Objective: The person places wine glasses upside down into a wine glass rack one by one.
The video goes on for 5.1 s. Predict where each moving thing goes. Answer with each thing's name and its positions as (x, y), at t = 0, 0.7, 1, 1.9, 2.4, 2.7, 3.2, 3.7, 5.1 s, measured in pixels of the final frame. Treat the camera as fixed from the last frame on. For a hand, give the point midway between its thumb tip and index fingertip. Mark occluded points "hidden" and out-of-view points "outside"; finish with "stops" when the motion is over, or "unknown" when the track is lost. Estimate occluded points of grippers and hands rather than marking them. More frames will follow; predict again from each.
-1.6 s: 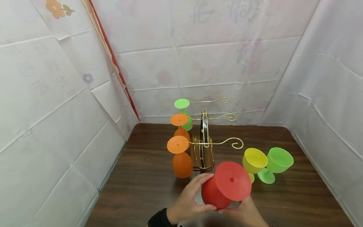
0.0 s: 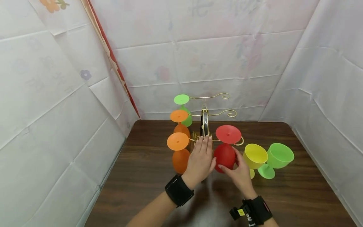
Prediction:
red plastic wine glass: (226, 151) (229, 151) (231, 153) (229, 157) stops
yellow plastic wine glass: (255, 159) (255, 159) (255, 159) (255, 159) (255, 159) (255, 159) (255, 159) (254, 160) (261, 163)
right hand: (222, 157) (225, 155) (227, 156) (225, 162) (226, 162) (231, 166) (256, 168) (252, 164) (255, 164)

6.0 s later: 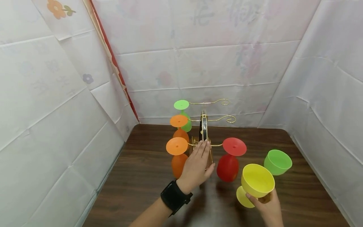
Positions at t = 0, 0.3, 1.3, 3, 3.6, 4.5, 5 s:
yellow plastic wine glass: (256, 183) (254, 184) (220, 186) (217, 198) (218, 198) (216, 190) (216, 189)
left hand: (207, 154) (208, 159) (205, 183) (218, 213) (219, 222) (204, 188) (207, 192)
right hand: (249, 187) (247, 189) (215, 188) (218, 193) (221, 195) (218, 189) (216, 191)

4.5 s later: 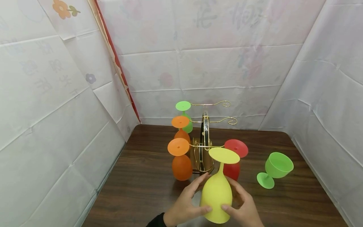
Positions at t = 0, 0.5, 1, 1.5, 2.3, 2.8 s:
yellow plastic wine glass: (218, 191) (217, 190) (225, 196) (234, 193) (269, 171) hidden
left hand: (205, 189) (209, 193) (213, 198) (220, 194) (209, 156) unknown
right hand: (219, 191) (217, 193) (220, 201) (230, 200) (264, 178) unknown

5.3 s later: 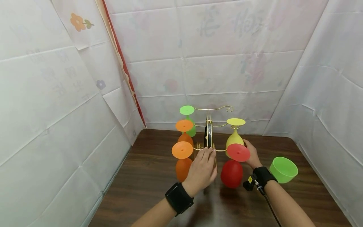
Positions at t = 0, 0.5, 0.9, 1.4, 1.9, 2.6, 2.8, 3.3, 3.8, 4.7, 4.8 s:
right hand: (234, 144) (235, 146) (233, 148) (231, 148) (232, 147) (257, 150) (268, 153) (299, 168) (300, 183) (286, 179) (285, 177)

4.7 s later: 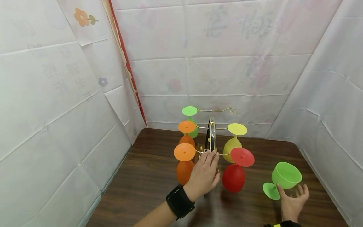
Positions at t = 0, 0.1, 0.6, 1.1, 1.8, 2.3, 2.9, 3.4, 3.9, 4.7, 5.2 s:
green plastic wine glass: (284, 178) (284, 178) (284, 179) (286, 177) (282, 175) (274, 184) (266, 196) (254, 197) (235, 192) (222, 194) (220, 197)
right hand: (289, 185) (288, 183) (282, 178) (284, 176) (278, 176) (269, 186) (261, 198) (250, 200) (231, 192) (218, 195) (229, 190)

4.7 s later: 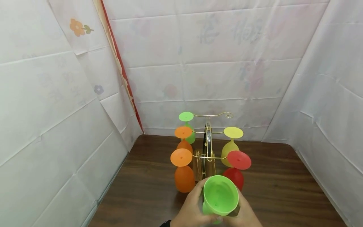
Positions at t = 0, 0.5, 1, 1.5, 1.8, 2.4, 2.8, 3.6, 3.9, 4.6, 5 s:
green plastic wine glass: (220, 198) (217, 202) (220, 201) (222, 205) (223, 205) (230, 203) (247, 201) (274, 186) (279, 177) (272, 154) (265, 148)
left hand: (213, 195) (209, 201) (220, 224) outside outside outside (212, 195) (218, 164) stops
right hand: (216, 199) (227, 194) (224, 194) (223, 202) (222, 206) (230, 202) (251, 197) (278, 189) (282, 179) (273, 156) (264, 149)

